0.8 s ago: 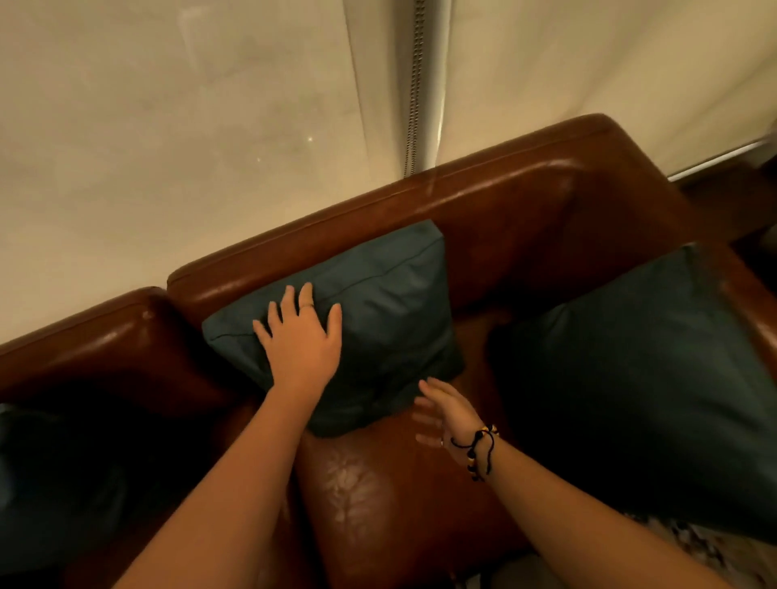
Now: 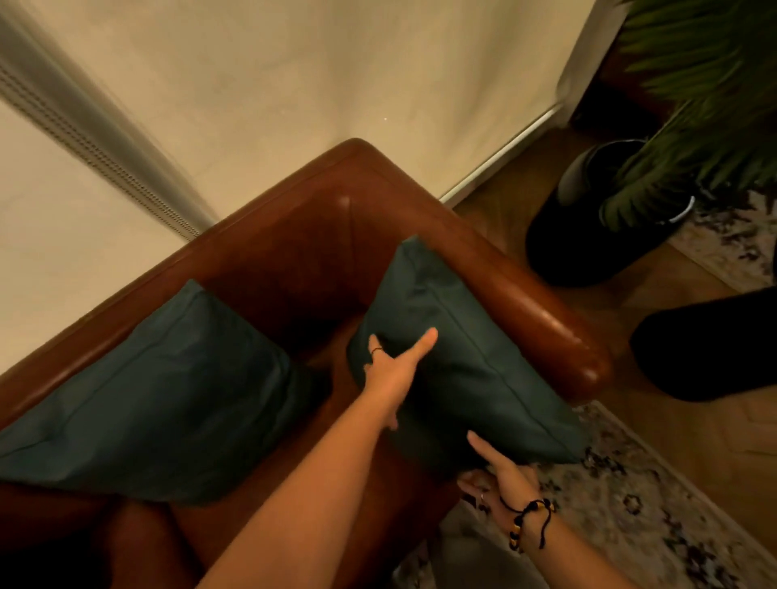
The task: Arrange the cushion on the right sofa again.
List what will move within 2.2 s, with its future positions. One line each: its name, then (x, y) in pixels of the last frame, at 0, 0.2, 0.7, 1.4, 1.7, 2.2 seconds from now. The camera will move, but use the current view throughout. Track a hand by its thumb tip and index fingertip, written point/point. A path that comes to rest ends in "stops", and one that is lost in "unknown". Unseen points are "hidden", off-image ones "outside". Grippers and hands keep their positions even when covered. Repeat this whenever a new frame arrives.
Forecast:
dark teal cushion: (459, 362) (458, 359) (419, 337) (401, 320) (435, 341) (439, 342)
left hand: (438, 327)/(381, 338) (452, 309)/(382, 349) (393, 259)/(336, 288) (340, 233)/(338, 243) (378, 251)/(369, 262) (382, 315)/(365, 314)
right hand: (465, 439)/(475, 432) (481, 418)/(487, 404) (452, 360)/(475, 353) (456, 341)/(461, 341) (493, 372)/(484, 379) (510, 370)/(493, 381)

